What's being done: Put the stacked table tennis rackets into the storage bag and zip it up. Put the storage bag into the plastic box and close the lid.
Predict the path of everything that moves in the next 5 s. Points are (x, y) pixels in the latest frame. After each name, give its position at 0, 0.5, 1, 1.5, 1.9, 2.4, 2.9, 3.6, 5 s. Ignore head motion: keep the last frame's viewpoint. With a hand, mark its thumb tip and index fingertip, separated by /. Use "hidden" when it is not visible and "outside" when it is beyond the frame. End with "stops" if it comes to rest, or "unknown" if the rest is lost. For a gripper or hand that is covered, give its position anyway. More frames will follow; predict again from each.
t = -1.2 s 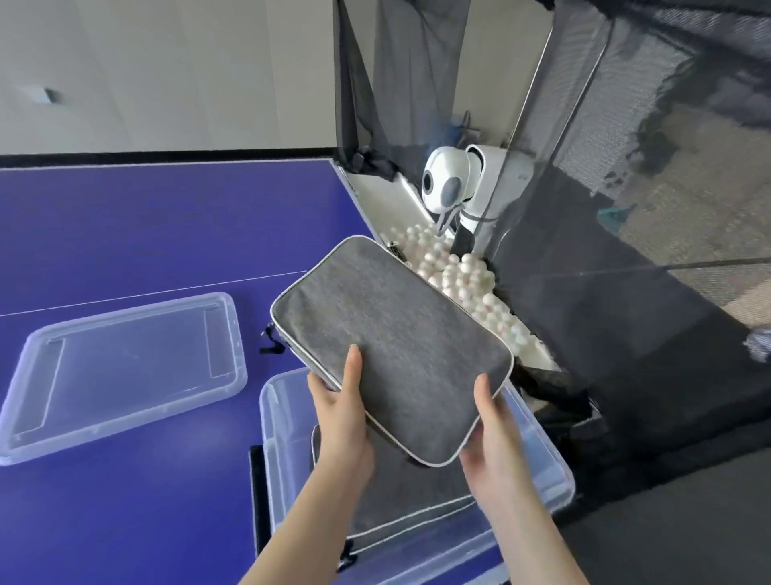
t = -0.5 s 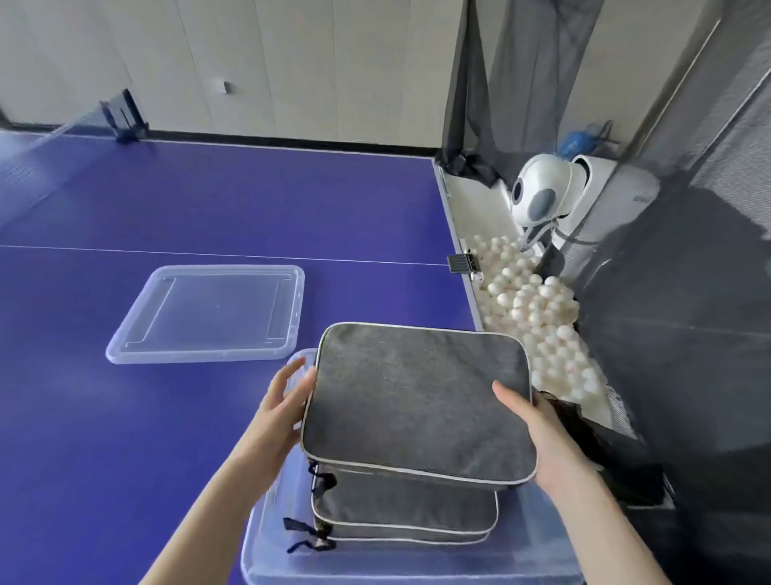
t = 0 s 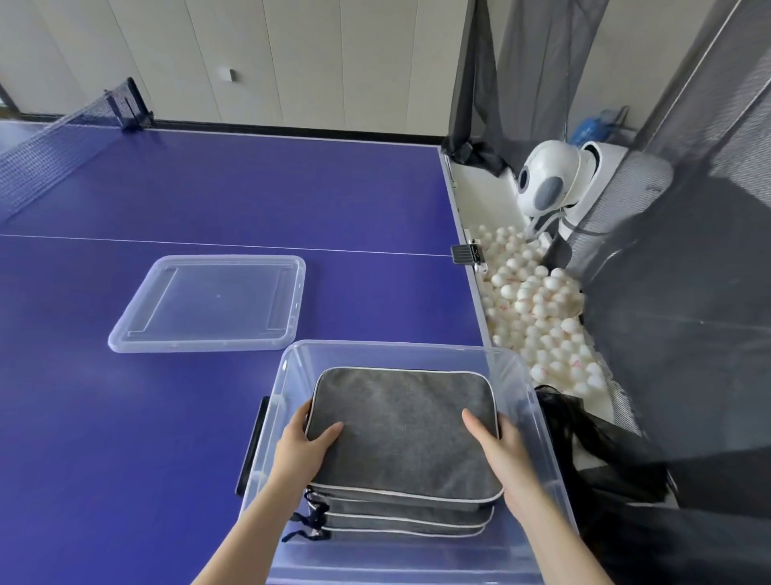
clear plastic box lid: (214, 302) (214, 302) (214, 302) (214, 302) (214, 302) (214, 302) (214, 302) (216, 301) (235, 285)
left hand: (340, 425)/(324, 401) (342, 440)/(320, 413) (340, 429)/(308, 400) (332, 398)/(315, 362) (240, 367)/(222, 329) (129, 335)/(120, 309) (110, 310)/(102, 294) (143, 310)/(123, 304) (122, 278)/(112, 288)
right hand: (464, 413)/(464, 408) (461, 429)/(465, 421) (461, 427)/(486, 405) (403, 381)/(415, 345) (323, 346)/(336, 312) (241, 315)/(264, 292) (258, 295)/(281, 290) (280, 304)/(307, 302) (349, 273)/(367, 272)

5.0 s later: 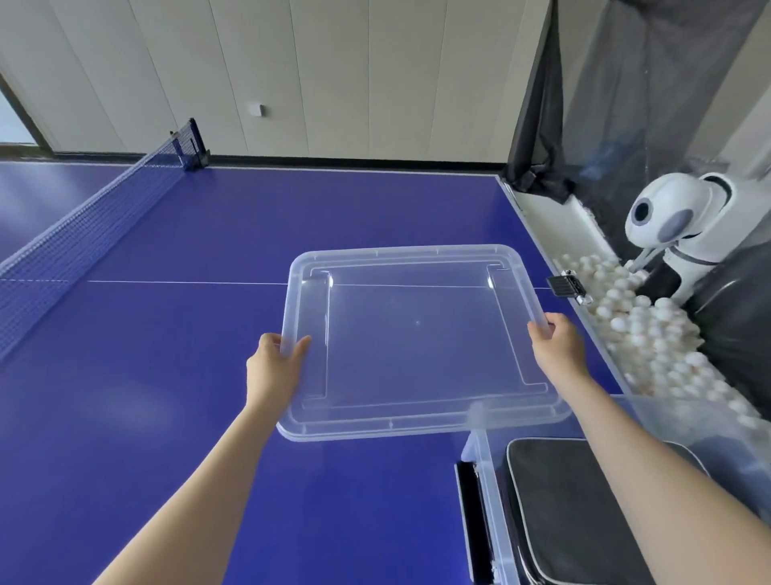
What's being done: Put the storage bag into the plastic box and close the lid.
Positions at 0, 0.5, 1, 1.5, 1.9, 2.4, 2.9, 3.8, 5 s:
clear plastic box lid: (416, 338) (600, 410) (650, 487) (649, 521) (658, 532) (648, 529) (647, 535) (651, 533) (654, 533)
left hand: (305, 335)/(288, 345) (469, 411)/(449, 422) (515, 481)/(495, 485) (505, 507)/(494, 510) (509, 518)/(491, 512) (513, 525)/(463, 503) (534, 513)/(498, 519) (503, 506)/(499, 533) (517, 509)/(497, 509)
right hand: (534, 321)/(543, 318) (730, 384)/(728, 381) outside outside outside outside outside outside outside

